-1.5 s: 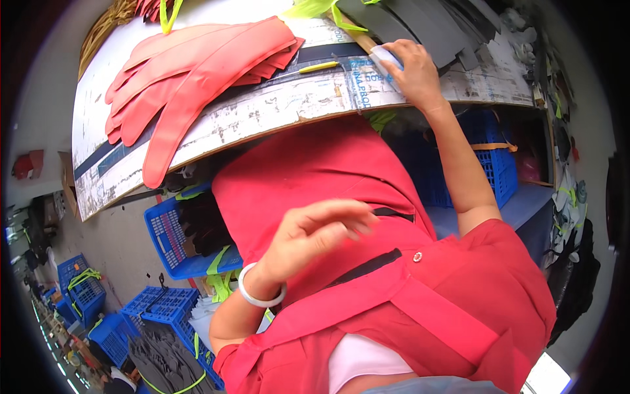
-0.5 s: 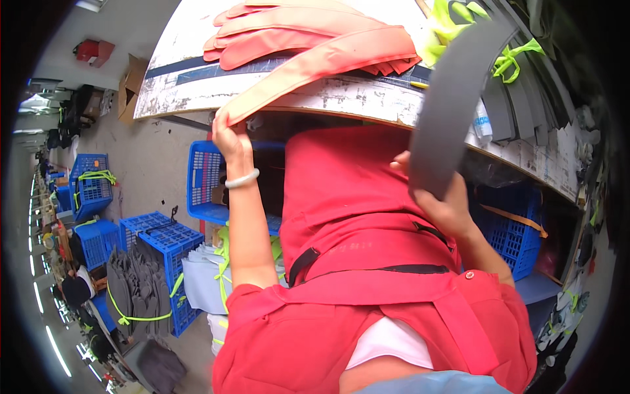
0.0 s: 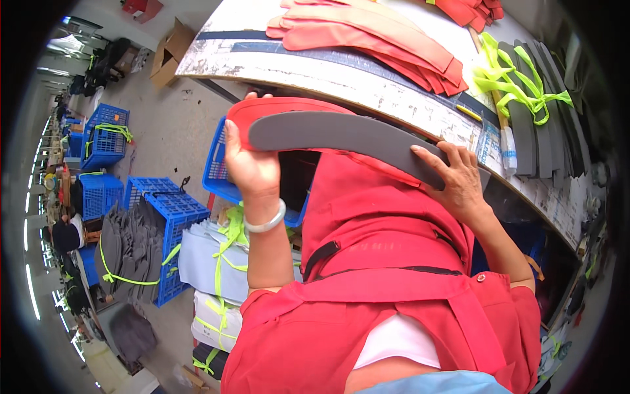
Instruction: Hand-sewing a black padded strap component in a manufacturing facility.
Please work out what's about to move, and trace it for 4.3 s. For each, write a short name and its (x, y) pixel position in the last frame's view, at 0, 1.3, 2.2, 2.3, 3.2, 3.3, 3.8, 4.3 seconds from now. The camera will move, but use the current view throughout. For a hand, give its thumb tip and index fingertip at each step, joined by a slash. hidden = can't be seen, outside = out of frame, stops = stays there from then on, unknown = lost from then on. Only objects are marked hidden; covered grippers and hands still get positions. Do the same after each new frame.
red and black fabric strap sleeve: (320, 106) (318, 132) (355, 148) (350, 150) (349, 137) (341, 141) (340, 135) (315, 116)
gray curved foam strip: (346, 133) (386, 182) (402, 213) (403, 217) (404, 198) stops
left hand: (223, 120)/(250, 97) (286, 134)/(320, 116) (304, 148)/(324, 132) (310, 158)/(320, 151) (330, 155)/(332, 156) (332, 150)/(335, 144) (348, 148)/(348, 144) (340, 133)/(343, 134)
right hand: (428, 185)/(416, 150) (335, 143)/(345, 130) (337, 162)/(336, 157) (333, 172)/(337, 164) (360, 153)/(357, 150) (350, 159)/(348, 158) (354, 154)/(357, 151) (350, 109)/(342, 104)

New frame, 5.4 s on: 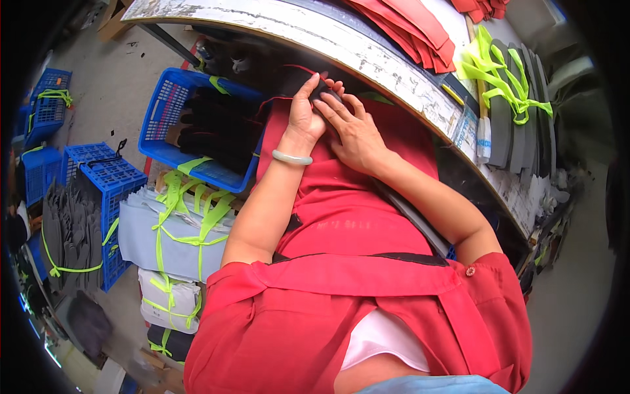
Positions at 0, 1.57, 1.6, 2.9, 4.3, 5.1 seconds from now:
red and black fabric strap sleeve: (300, 84) (281, 82) (282, 84) (275, 75) (284, 77) (294, 82)
gray curved foam strip: (404, 209) (387, 187) (386, 187) (320, 121) (369, 167) (335, 139)
left hand: (312, 74)/(324, 74) (322, 85)/(328, 88) (322, 83)/(328, 90) (314, 85)/(322, 81) stops
right hand: (335, 138)/(319, 102) (335, 139)/(322, 115) (333, 134)/(319, 112) (327, 131)/(316, 109) (325, 130)/(317, 113) (341, 149)/(324, 124)

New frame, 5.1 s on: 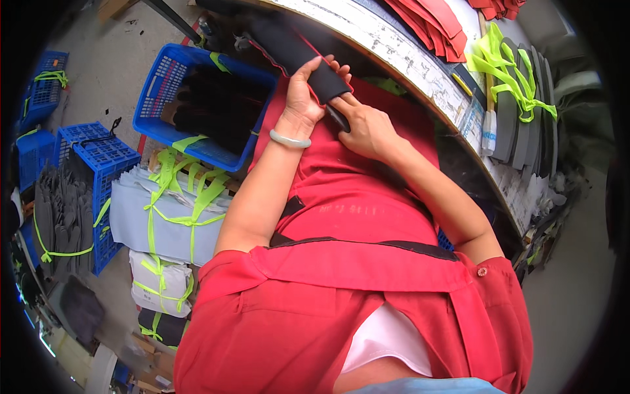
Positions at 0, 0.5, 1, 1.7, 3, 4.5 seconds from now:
red and black fabric strap sleeve: (300, 57) (295, 51) (293, 56) (304, 58) (309, 68) (289, 58)
gray curved foam strip: (340, 118) (367, 148) (333, 119) (330, 116) (322, 101) hidden
right hand: (346, 129)/(329, 102) (331, 112)/(324, 91) (339, 132)/(323, 100) (337, 128)/(326, 101) (333, 110)/(328, 95) (324, 97)/(316, 92)

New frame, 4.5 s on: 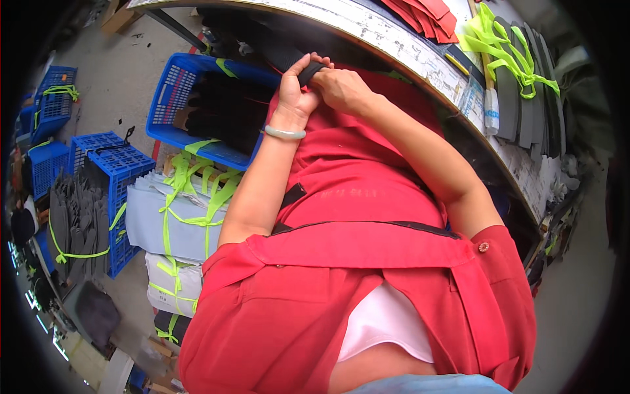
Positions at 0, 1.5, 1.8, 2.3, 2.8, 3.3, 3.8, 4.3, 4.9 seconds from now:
red and black fabric strap sleeve: (285, 54) (307, 38) (247, 34) (239, 57) (259, 55) (251, 35) (268, 57) (231, 88) (293, 159)
left hand: (307, 57)/(314, 57) (334, 63)/(336, 58) (304, 67)/(304, 64) (301, 70)/(302, 67) (309, 74)/(308, 71) (333, 94)/(331, 81) (295, 77)/(306, 73) (165, 39)/(166, 39) (327, 98)/(328, 100)
right hand: (322, 88)/(315, 84) (305, 35)/(298, 46) (324, 93)/(342, 108) (335, 87)/(341, 80) (328, 124)/(333, 131) (331, 74)/(330, 81) (335, 87)/(333, 101) (314, 133)/(316, 137) (305, 66)/(311, 68)

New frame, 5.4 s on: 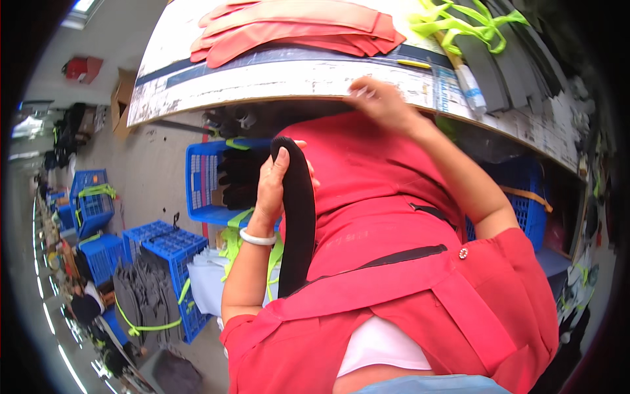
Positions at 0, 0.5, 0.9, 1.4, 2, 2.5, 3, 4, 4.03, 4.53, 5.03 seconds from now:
red and black fabric strap sleeve: (298, 217) (287, 202) (284, 196) (284, 209) (279, 210) (280, 210) (281, 215) (288, 223) (287, 223) (296, 229) (290, 228)
yellow-handled needle awl: (413, 64) (396, 70) (295, 137) (293, 155) (305, 160) (299, 171) (296, 171) (310, 160) (309, 164) (306, 182) (308, 173)
left hand: (285, 149)/(304, 149) (280, 152)/(287, 147) (270, 154)/(280, 150) (288, 167)/(289, 160) (275, 175)/(279, 166) (295, 189)/(294, 175) (285, 178)/(286, 168) (301, 195)/(301, 183) (301, 194)/(301, 182) (308, 191)/(309, 184) (300, 187)/(302, 177)
right hand: (350, 97)/(352, 94) (385, 78)/(384, 78) (304, 143)/(301, 143) (302, 166)/(303, 162) (316, 164)/(322, 166) (310, 178)/(313, 174) (305, 169)/(309, 181) (321, 163)/(326, 169) (320, 168)/(326, 173) (313, 182)/(317, 195) (321, 174)/(326, 178)

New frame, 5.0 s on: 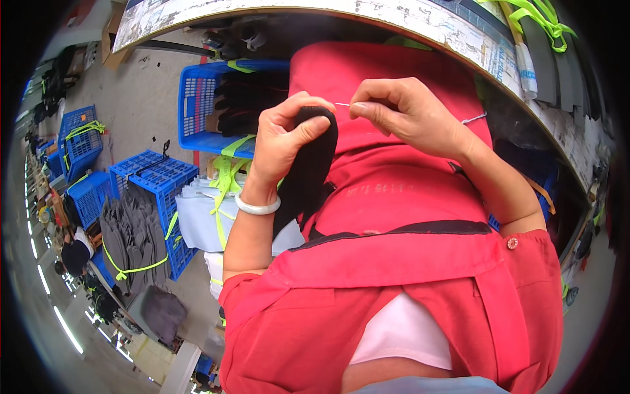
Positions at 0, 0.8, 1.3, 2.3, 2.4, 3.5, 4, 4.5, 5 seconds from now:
red and black fabric strap sleeve: (308, 172) (320, 156) (316, 160) (234, 99) (235, 99) (337, 97) (372, 113) (271, 45) (249, 59)
yellow-handled needle awl: (346, 105) (351, 133) (407, 87) (480, 33) stops
left hand: (328, 122)/(330, 109) (345, 147)/(348, 135) (343, 129)/(345, 111) (305, 87)/(312, 77) (299, 86)/(306, 76) (302, 88)/(289, 74) (314, 99)/(310, 86) (286, 87)/(289, 85) (283, 71)/(292, 65)
right hand: (359, 110)/(362, 115) (358, 136)/(367, 135) (420, 28)/(419, 25) (339, 89)/(345, 84) (343, 89)/(349, 83) (321, 77)/(326, 72) (317, 83)/(330, 82) (308, 43)/(321, 29) (318, 103)/(318, 102)

